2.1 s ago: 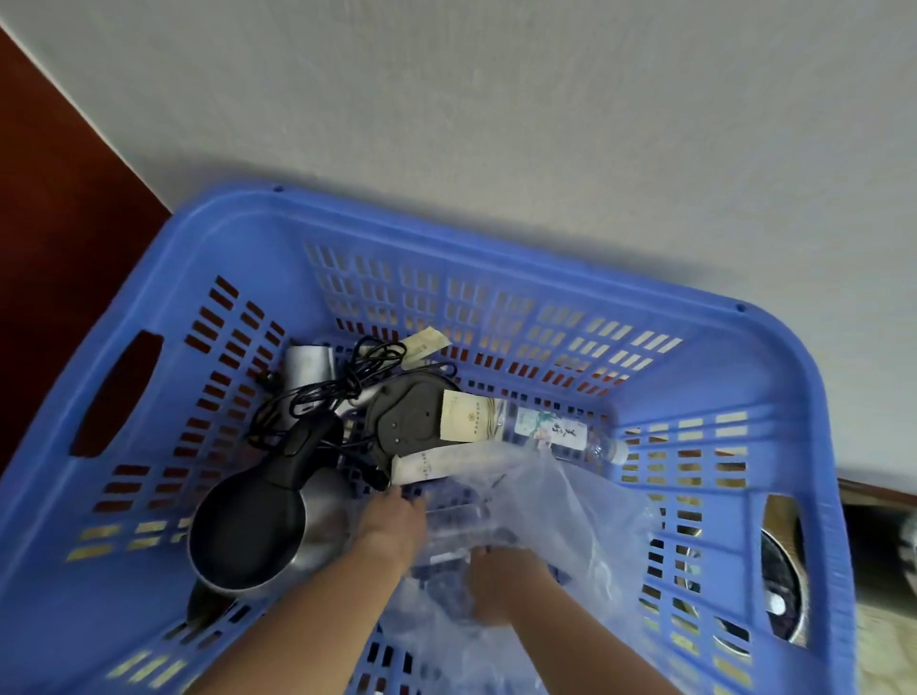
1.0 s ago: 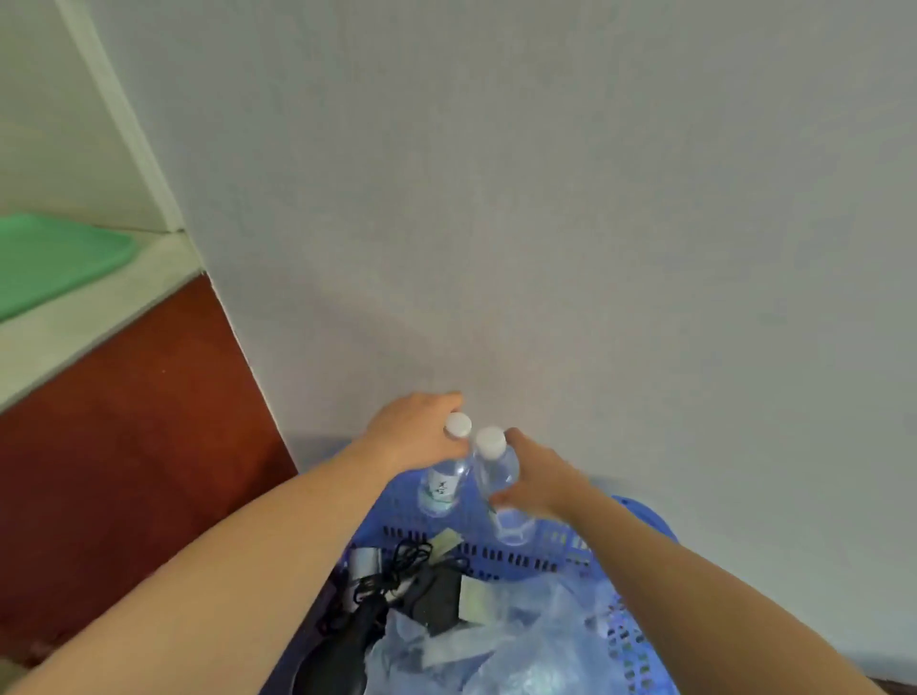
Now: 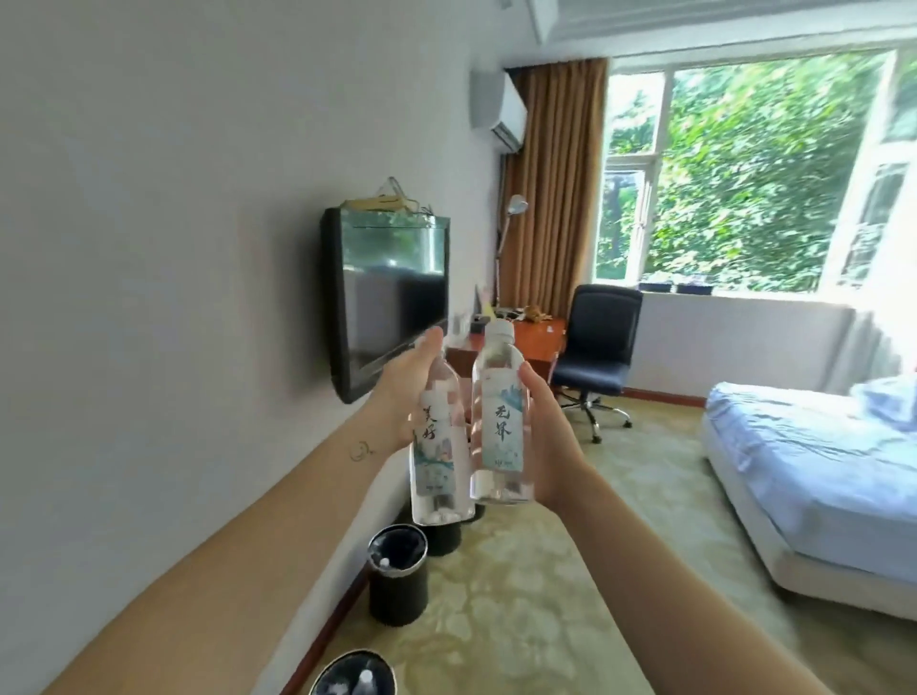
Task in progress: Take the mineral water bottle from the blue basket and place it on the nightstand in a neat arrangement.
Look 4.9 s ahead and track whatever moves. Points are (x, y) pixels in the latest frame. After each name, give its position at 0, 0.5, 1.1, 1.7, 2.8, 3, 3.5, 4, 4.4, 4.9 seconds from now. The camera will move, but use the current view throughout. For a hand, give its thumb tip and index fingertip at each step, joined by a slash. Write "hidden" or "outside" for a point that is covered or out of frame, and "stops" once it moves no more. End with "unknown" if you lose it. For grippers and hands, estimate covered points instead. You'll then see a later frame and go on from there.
clear water bottle with white cap: (438, 437) (822, 431) outside outside outside outside outside outside outside outside
clear water bottle with white cap: (500, 416) (892, 430) outside outside outside outside outside outside outside outside
left hand: (440, 333)/(444, 373) (856, 379)/(851, 395) outside outside outside outside outside outside outside outside
right hand: (514, 367)/(470, 399) (871, 401)/(843, 402) outside outside outside outside outside outside outside outside

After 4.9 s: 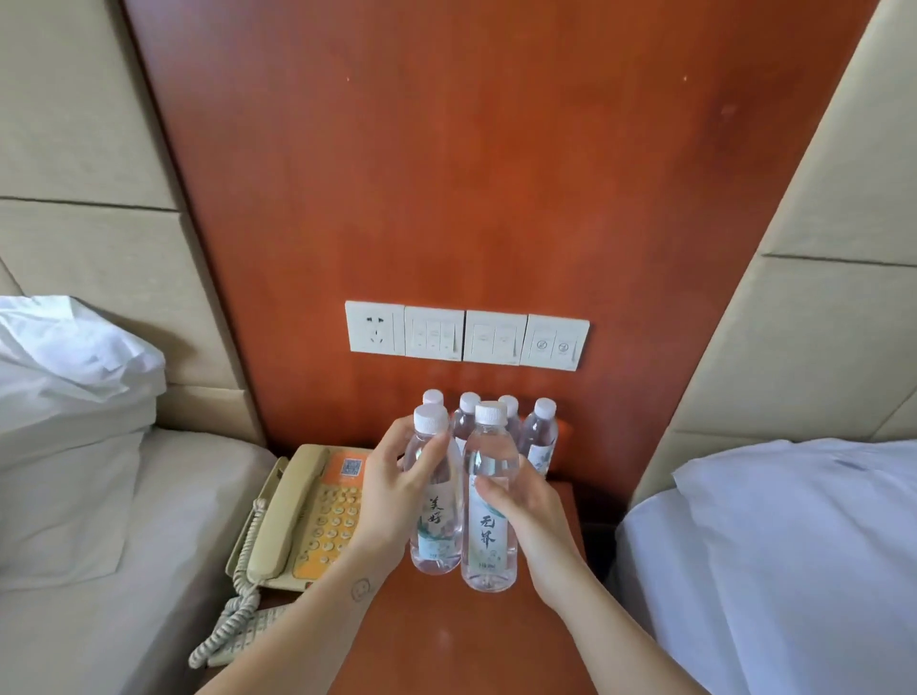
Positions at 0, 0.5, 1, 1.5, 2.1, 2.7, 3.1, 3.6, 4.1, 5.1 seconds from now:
clear water bottle with white cap: (436, 494) (424, 505) (427, 465) (424, 458) (423, 464) (421, 470) (429, 461) (430, 462) (449, 465) (462, 465)
clear water bottle with white cap: (489, 499) (462, 503) (465, 472) (462, 470) (462, 470) (462, 470) (462, 470) (467, 468) (486, 468) (500, 468)
clear water bottle with white cap: (539, 440) (539, 440) (539, 440) (539, 440) (543, 465) (496, 474) (503, 472) (504, 473) (522, 475) (537, 477)
clear water bottle with white cap: (433, 404) (433, 404) (433, 404) (433, 404) (433, 404) (433, 404) (433, 404) (432, 404) (449, 410) (463, 419)
clear water bottle with white cap: (466, 424) (466, 424) (466, 424) (466, 424) (466, 424) (466, 424) (466, 424) (468, 413) (485, 415) (498, 422)
clear water bottle with white cap: (510, 424) (510, 424) (510, 424) (510, 424) (510, 424) (510, 424) (510, 424) (502, 420) (521, 422) (533, 431)
left hand: (448, 433)/(451, 431) (432, 466)/(436, 452) (446, 508)/(411, 460) (448, 499)/(403, 449) (466, 514)/(397, 452) (416, 489)/(382, 443) (445, 491)/(424, 450) (463, 504)/(430, 447) (480, 505)/(443, 445) (471, 508)/(456, 473)
right hand: (471, 480)/(477, 454) (446, 496)/(467, 465) (443, 501)/(470, 473) (499, 471)/(529, 450) (523, 483)/(549, 464) (500, 481)/(523, 450) (484, 481)/(512, 452) (469, 498)/(510, 442) (488, 496)/(529, 443) (514, 504)/(543, 476)

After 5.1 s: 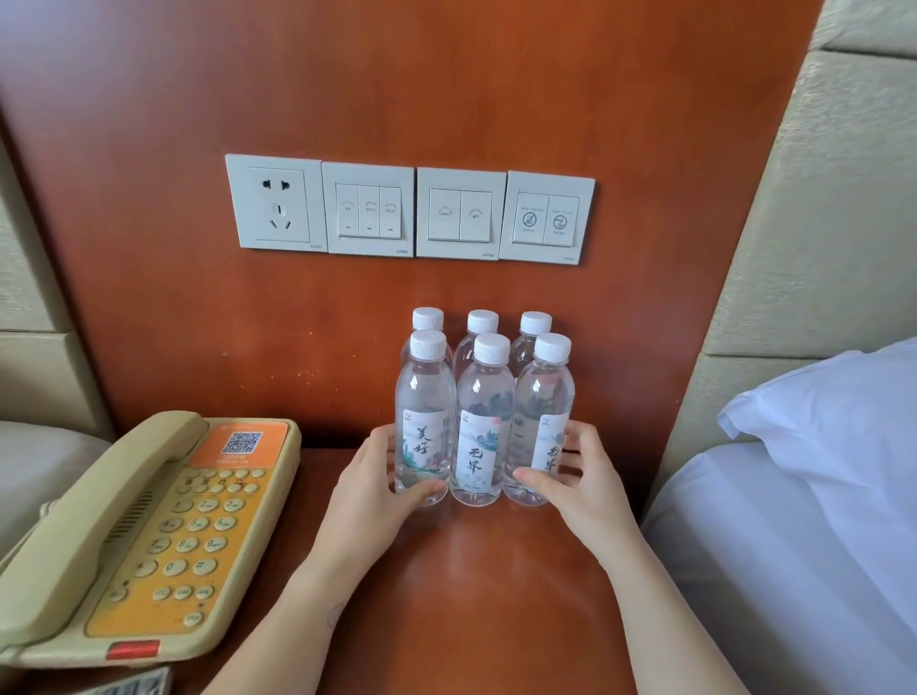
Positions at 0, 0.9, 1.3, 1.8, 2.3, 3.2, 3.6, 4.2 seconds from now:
clear water bottle with white cap: (540, 421) (530, 444) (538, 423) stops
left hand: (442, 486)/(415, 433) (447, 484)/(410, 434) (451, 485)/(408, 430) (449, 482)/(407, 415) (442, 480)/(430, 411) (441, 482)/(420, 416) (438, 494)/(416, 434) (465, 489)/(410, 394)
right hand: (509, 473)/(547, 426) (477, 351)/(489, 335) (520, 341)/(523, 310) (545, 359)/(534, 330) (578, 363)/(549, 365) (503, 449)/(542, 380) (522, 485)/(541, 438) (491, 482)/(533, 410)

